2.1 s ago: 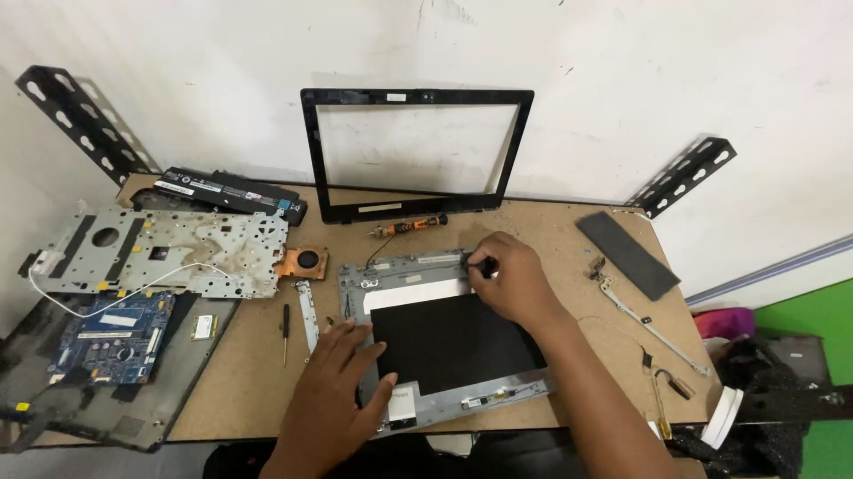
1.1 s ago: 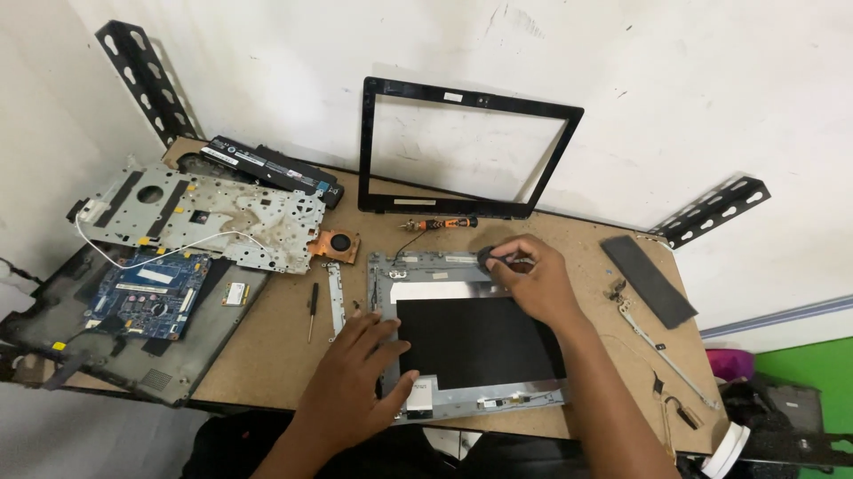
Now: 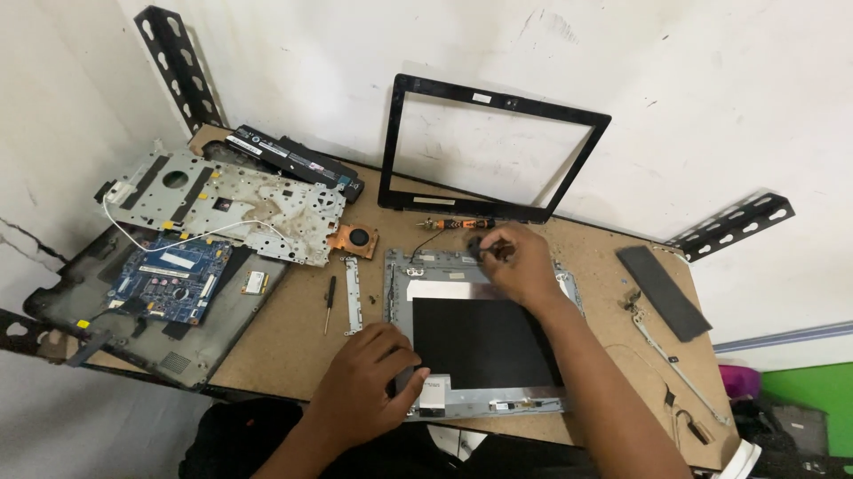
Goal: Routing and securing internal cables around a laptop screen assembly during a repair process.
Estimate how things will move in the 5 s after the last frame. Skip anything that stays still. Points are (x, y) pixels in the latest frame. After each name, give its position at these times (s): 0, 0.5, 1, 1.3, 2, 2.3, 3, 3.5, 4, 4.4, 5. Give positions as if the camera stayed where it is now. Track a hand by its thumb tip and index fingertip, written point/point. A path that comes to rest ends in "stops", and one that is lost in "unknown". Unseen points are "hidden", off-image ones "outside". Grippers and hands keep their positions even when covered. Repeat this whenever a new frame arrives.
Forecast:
small dark gray foam sponge: (482, 247) (475, 246) (493, 241) (500, 241) (519, 255) (522, 250) (466, 255) (477, 248) (481, 246) (487, 241) (498, 238)
right hand: (486, 256)/(483, 249) (475, 253)/(477, 251) (499, 249)/(494, 243) (506, 248)/(503, 246) (524, 258)/(530, 259) (528, 256)/(528, 256) (471, 261)/(475, 260) (486, 256)/(485, 257) (489, 254)/(485, 256) (497, 254)/(492, 248) (511, 252)/(505, 247)

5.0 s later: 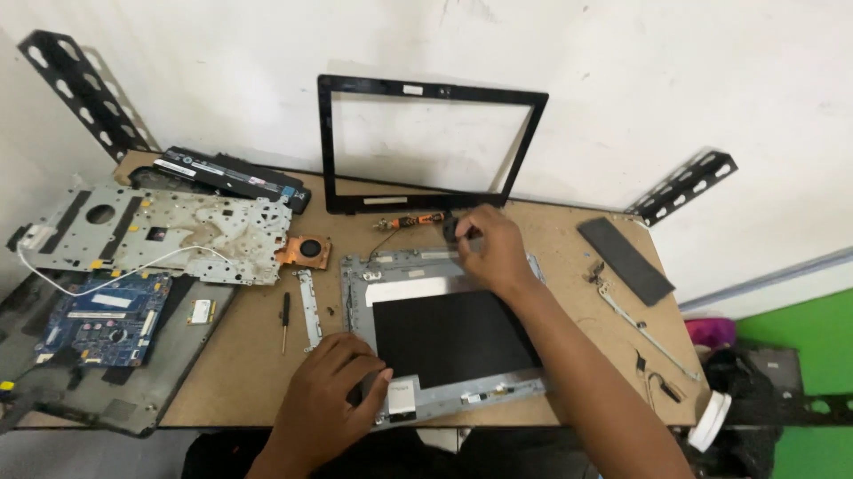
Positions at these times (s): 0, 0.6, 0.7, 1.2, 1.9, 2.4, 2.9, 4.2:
small dark gray foam sponge: (453, 229) (515, 233) (524, 232) (495, 262) (485, 265) (484, 248) (484, 245) (474, 248)
right hand: (468, 241)/(461, 238) (520, 242)/(517, 227) (528, 242)/(529, 207) (498, 271)/(490, 255) (489, 269)/(477, 260) (486, 256)/(478, 244) (487, 250)/(481, 238) (478, 254)/(471, 250)

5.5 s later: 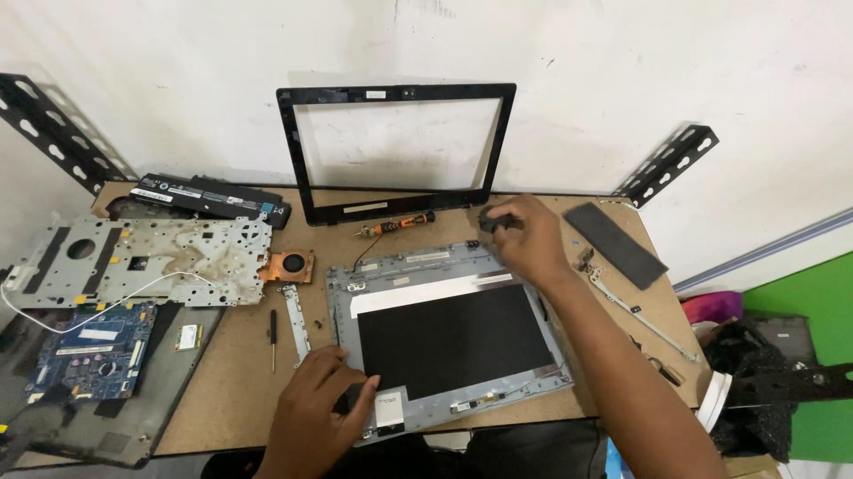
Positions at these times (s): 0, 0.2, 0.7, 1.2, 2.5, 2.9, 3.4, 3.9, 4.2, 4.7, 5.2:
small dark gray foam sponge: (492, 220) (481, 238) (494, 224) (495, 234) (511, 257) (531, 261) (543, 245) (538, 235) (531, 244) (490, 250) (483, 258)
left hand: (377, 388)/(365, 380) (376, 387)/(364, 379) (376, 388)/(364, 380) (376, 388)/(364, 379) (375, 388)/(363, 382) (376, 385)/(364, 382) (376, 387)/(364, 381) (376, 387)/(364, 381) (376, 386)/(364, 380) (442, 319)/(434, 289) (480, 260)/(472, 241)
right hand: (500, 228)/(488, 217) (489, 246)/(477, 237) (501, 230)/(488, 221) (503, 237)/(491, 229) (525, 258)/(512, 255) (546, 258)/(538, 254) (555, 244)/(549, 237) (552, 236)/(547, 228) (544, 237)/(542, 235) (500, 256)/(494, 231) (477, 264)/(485, 235)

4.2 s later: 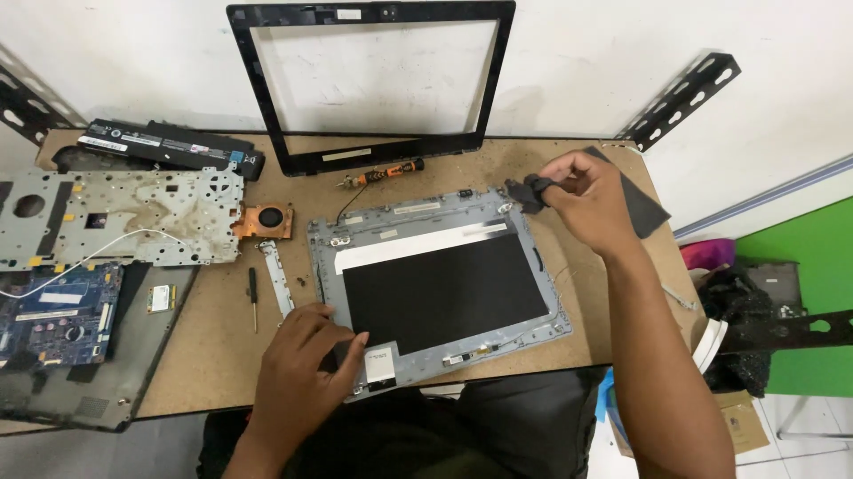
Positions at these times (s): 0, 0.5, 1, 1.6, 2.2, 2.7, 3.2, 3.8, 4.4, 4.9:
small dark gray foam sponge: (528, 193) (484, 200) (476, 208) (503, 198) (528, 213) (533, 204) (495, 214) (459, 226) (482, 217) (500, 216)
left hand: (364, 344)/(352, 339) (431, 276)/(422, 243) (472, 210)/(464, 191) (475, 205)/(466, 175) (448, 241)/(441, 223) (458, 257)/(443, 226) (460, 260)/(444, 221) (456, 263)/(434, 206) (457, 261)/(434, 206) (459, 260)/(433, 216)
right hand: (543, 185)/(541, 182) (494, 206)/(488, 179) (469, 215)/(479, 183) (500, 209)/(502, 183) (517, 218)/(514, 206) (518, 201)/(523, 195) (492, 215)/(482, 202) (455, 231)/(450, 210) (479, 219)/(472, 202) (496, 216)/(486, 205)

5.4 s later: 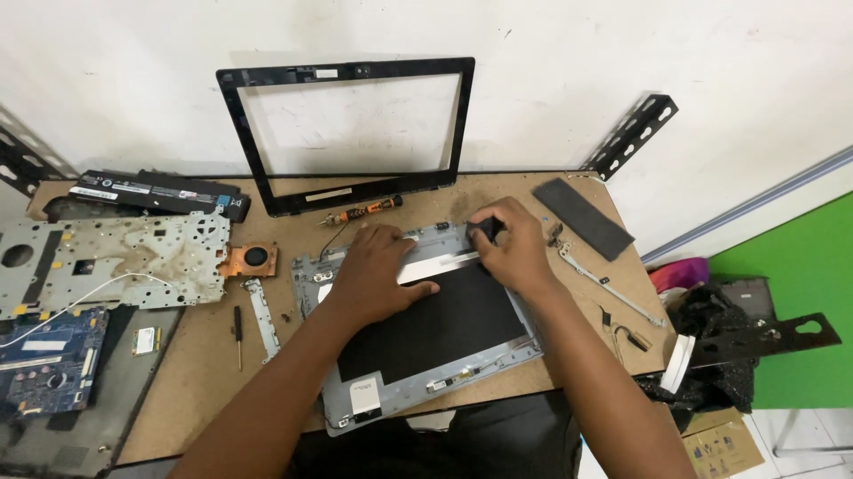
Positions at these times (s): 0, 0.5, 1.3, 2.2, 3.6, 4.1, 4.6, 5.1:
small dark gray foam sponge: (485, 230) (457, 259) (462, 243) (468, 221) (463, 223) (475, 206) (474, 214) (467, 225)
right hand: (477, 229)/(473, 217) (444, 258)/(445, 244) (458, 242)/(452, 233) (465, 228)/(467, 211) (460, 219)/(464, 209) (471, 203)/(478, 196) (472, 211)/(479, 200) (463, 224)/(468, 209)

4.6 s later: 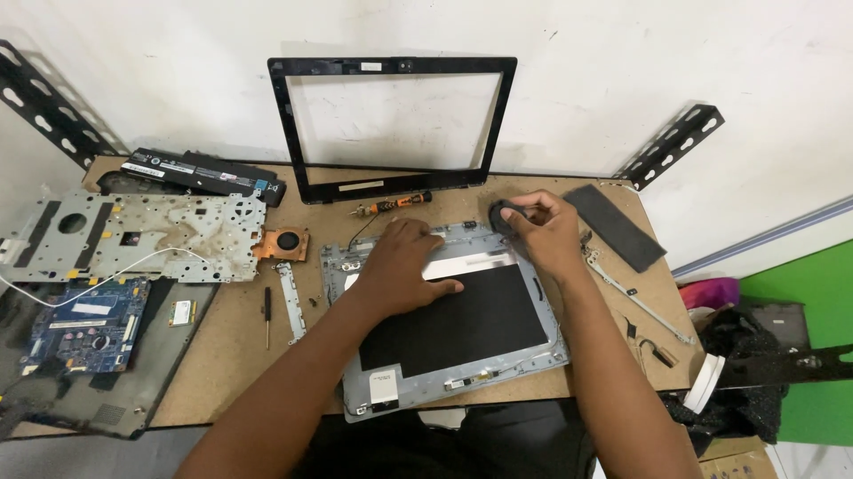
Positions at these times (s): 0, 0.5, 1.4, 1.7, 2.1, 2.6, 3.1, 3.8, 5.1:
left hand: (459, 288)/(439, 245) (460, 290)/(439, 247) (457, 274)/(442, 248) (455, 274)/(441, 248) (456, 272)/(442, 248) (456, 271)/(442, 247) (455, 271)/(442, 247) (454, 272)/(442, 247) (449, 263)/(444, 245)
right hand: (502, 212)/(509, 201) (492, 224)/(498, 210) (485, 229)/(492, 215) (484, 239)/(488, 214) (487, 229)/(489, 212) (489, 223)/(496, 205) (490, 215)/(499, 197) (493, 218)/(501, 203) (506, 214)/(512, 200)

